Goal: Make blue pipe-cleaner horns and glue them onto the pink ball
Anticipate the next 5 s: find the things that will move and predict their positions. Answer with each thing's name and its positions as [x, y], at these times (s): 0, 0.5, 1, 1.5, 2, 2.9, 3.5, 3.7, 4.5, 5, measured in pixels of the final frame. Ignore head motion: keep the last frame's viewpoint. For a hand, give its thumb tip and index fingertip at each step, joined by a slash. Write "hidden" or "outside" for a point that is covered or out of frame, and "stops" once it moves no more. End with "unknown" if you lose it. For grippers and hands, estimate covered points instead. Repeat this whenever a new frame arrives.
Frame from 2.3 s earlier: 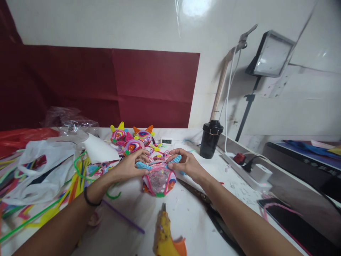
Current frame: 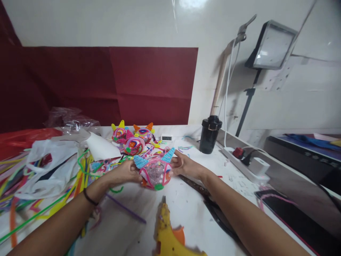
left hand: [145, 180]/[145, 170] [143, 179]/[141, 171] [142, 191]/[145, 172] [148, 190]/[148, 169] [149, 189]/[148, 169] [148, 190]/[147, 169] [149, 189]/[148, 169] [149, 188]/[148, 169] [145, 191]/[146, 170] [139, 189]/[145, 166]
right hand: [172, 176]/[166, 154] [171, 176]/[168, 157] [170, 175]/[168, 156] [171, 175]/[169, 157] [173, 180]/[169, 160] [171, 180]/[165, 162] [171, 180]/[165, 163] [172, 179]/[165, 162] [173, 180]/[166, 162] [174, 180]/[168, 163]

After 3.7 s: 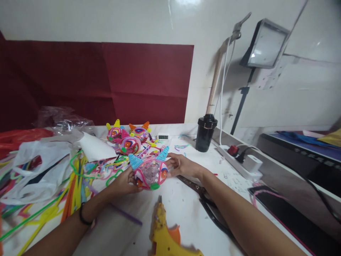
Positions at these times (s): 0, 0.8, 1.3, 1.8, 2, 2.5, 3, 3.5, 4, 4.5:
blue pipe-cleaner piece: hidden hidden hidden [179, 164] [181, 161] [184, 156] stops
large black scissors: [201, 193] [201, 193] [201, 193] [205, 189] [205, 186] stops
left hand: [144, 189]/[144, 170] [140, 192]/[142, 170] [135, 190]/[141, 166] [138, 190]/[142, 169] [138, 191]/[142, 170] [139, 191]/[142, 170] [134, 182]/[137, 163] [105, 150]/[105, 147] unknown
right hand: [168, 179]/[161, 162] [169, 180]/[162, 162] [170, 179]/[164, 163] [186, 177]/[184, 174] [187, 173]/[187, 171] [172, 175]/[170, 165] [171, 181]/[168, 169] [175, 176]/[174, 171] [190, 161]/[185, 159] [190, 160]/[187, 159]

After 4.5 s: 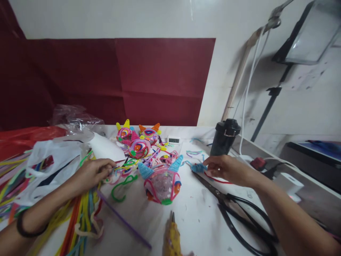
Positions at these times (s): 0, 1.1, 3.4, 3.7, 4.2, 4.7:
yellow pipe-cleaner disc: hidden hidden [122, 181] [123, 179] [108, 168] [80, 175]
small yellow pipe-cleaner coil: hidden hidden [164, 155] [166, 149] [176, 141] [130, 234]
left hand: [115, 169]/[116, 168] [128, 181]/[133, 177] [117, 175]/[126, 178] [120, 171]/[126, 178] [108, 165]/[111, 165] [86, 165]/[88, 169]
right hand: [208, 173]/[204, 170] [162, 150]/[162, 147] [163, 156]/[162, 154] [165, 150]/[164, 149] [177, 141]/[179, 143] [140, 229]/[133, 241]

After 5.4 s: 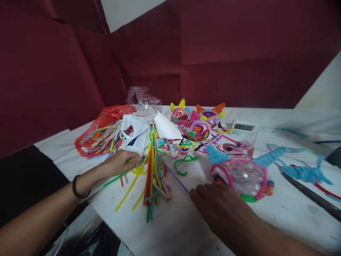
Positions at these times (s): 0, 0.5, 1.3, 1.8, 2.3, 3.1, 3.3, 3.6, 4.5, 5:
yellow pipe-cleaner disc: [132, 161] [138, 168] [235, 163] [292, 139] [269, 167] [247, 175] [241, 177] [237, 175] [240, 176] [242, 178]
yellow pipe-cleaner disc: hidden hidden [231, 170] [224, 164] [245, 192] [222, 192] [223, 197] [221, 194] [225, 200] [226, 203]
left hand: [139, 163]/[140, 166] [136, 170]/[138, 171] [237, 159]/[220, 170] [247, 146]/[245, 145] [262, 183]/[253, 170] [245, 174]/[237, 176] [249, 178]/[232, 181] [245, 176]/[227, 180] [249, 178]/[234, 181] [250, 180]/[233, 185]
right hand: [202, 200]/[198, 209] [204, 200]/[197, 204] [241, 166]/[241, 175] [309, 141]/[309, 152] [295, 178]/[304, 183] [259, 180]/[273, 188] [253, 181]/[258, 188] [253, 184]/[257, 190] [257, 188]/[257, 192] [257, 190]/[257, 194]

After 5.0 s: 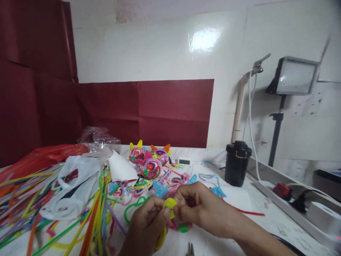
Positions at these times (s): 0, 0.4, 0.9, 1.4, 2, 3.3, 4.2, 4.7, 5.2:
right hand: [179, 214]/[178, 218] [176, 217]/[181, 218] [170, 219]/[180, 220] [169, 215]/[180, 215] [169, 215]/[176, 213] [172, 212]/[173, 213] [167, 209]/[170, 207] [174, 213]/[173, 209] [176, 213]/[174, 211]

